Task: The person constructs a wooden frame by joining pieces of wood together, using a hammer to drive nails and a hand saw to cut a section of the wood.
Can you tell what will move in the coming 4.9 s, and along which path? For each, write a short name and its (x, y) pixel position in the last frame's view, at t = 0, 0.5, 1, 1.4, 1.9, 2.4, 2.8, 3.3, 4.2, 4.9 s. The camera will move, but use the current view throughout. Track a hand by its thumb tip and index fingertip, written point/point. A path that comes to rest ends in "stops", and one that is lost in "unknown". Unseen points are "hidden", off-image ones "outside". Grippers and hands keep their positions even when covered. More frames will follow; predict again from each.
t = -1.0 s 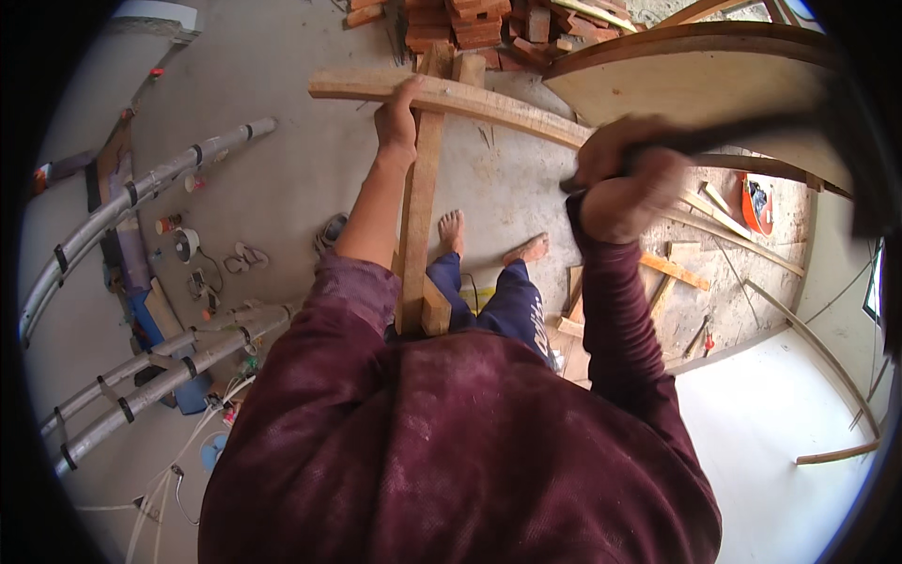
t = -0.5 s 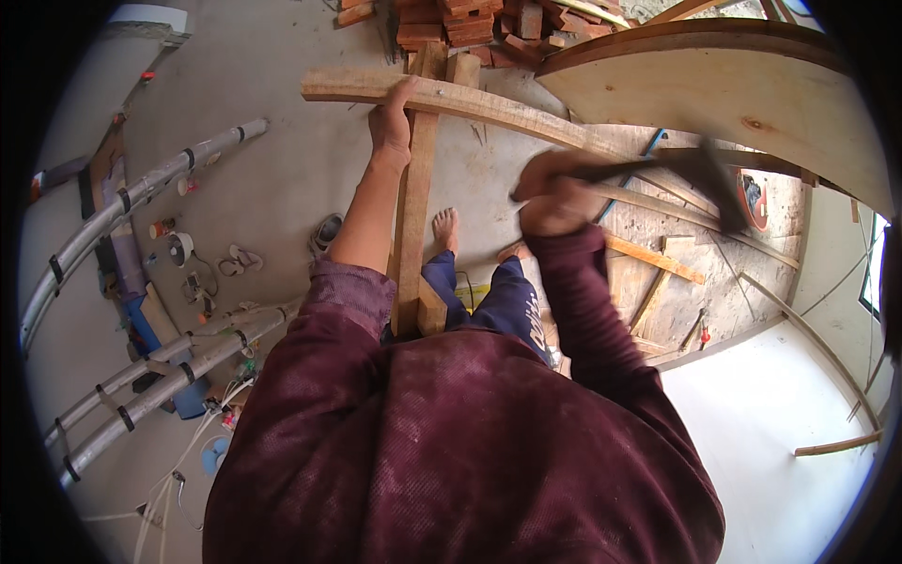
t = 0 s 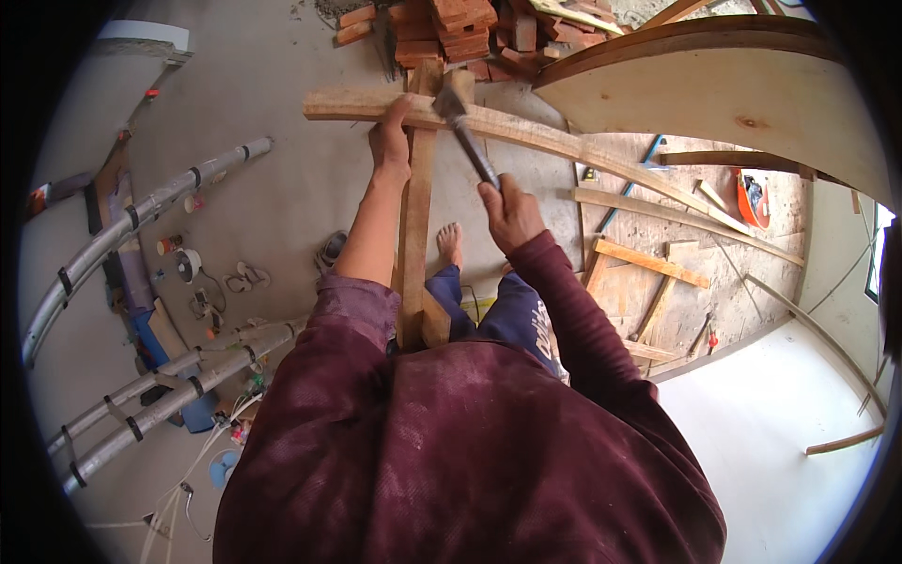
hammer with dark metal handle: (469, 141) (486, 158) (604, 357) (603, 319) (584, 308) (598, 333) (567, 343) (543, 349) (705, 302) (603, 338)
long brown wooden beam: (695, 220) (695, 220) (695, 220) (695, 220) (695, 220) (695, 220) (695, 220) (670, 222) (735, 336) (698, 426)
left hand: (408, 96)/(408, 98) (399, 95)/(400, 102) (380, 257)/(356, 241) (416, 255)/(392, 230) (567, 333)/(562, 312) (564, 279)/(557, 268) (560, 234)/(561, 219) (556, 214)/(568, 197) (562, 313)/(535, 261) (173, 278)/(157, 231)
right hand: (486, 185)/(499, 190) (501, 211)/(514, 217) (594, 371)/(596, 376) (591, 338)/(593, 338) (572, 322)/(571, 322) (586, 334)/(584, 344) (560, 366)/(551, 358) (543, 365)/(534, 359) (718, 309)/(711, 287) (625, 326)/(603, 311)

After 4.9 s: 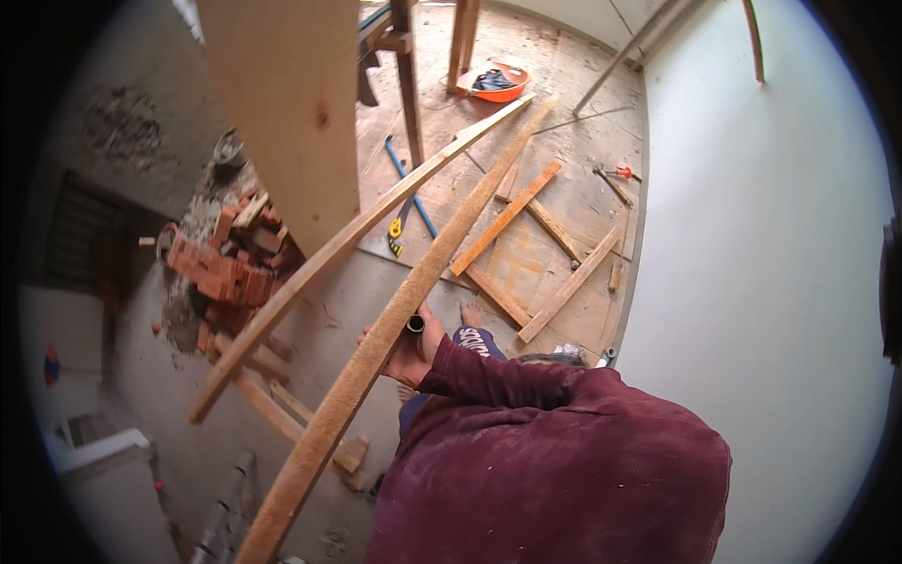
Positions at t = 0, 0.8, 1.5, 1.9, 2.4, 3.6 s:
hammer with dark metal handle: (414, 326) (550, 237) (554, 286) (479, 255) (407, 321) (485, 236)
long brown wooden beam: (417, 286) (385, 355) (417, 360) (405, 370) stops
left hand: (175, 520)/(160, 505) (216, 483)/(209, 468) (272, 459)/(279, 459) (287, 493)/(302, 464) (312, 458)/(315, 450) (306, 490)/(300, 492)
right hand: (421, 296)/(378, 315) (552, 211)/(542, 217) (541, 278)/(530, 285) (479, 314)/(482, 298) (449, 345)/(440, 323) (473, 268)/(474, 264)

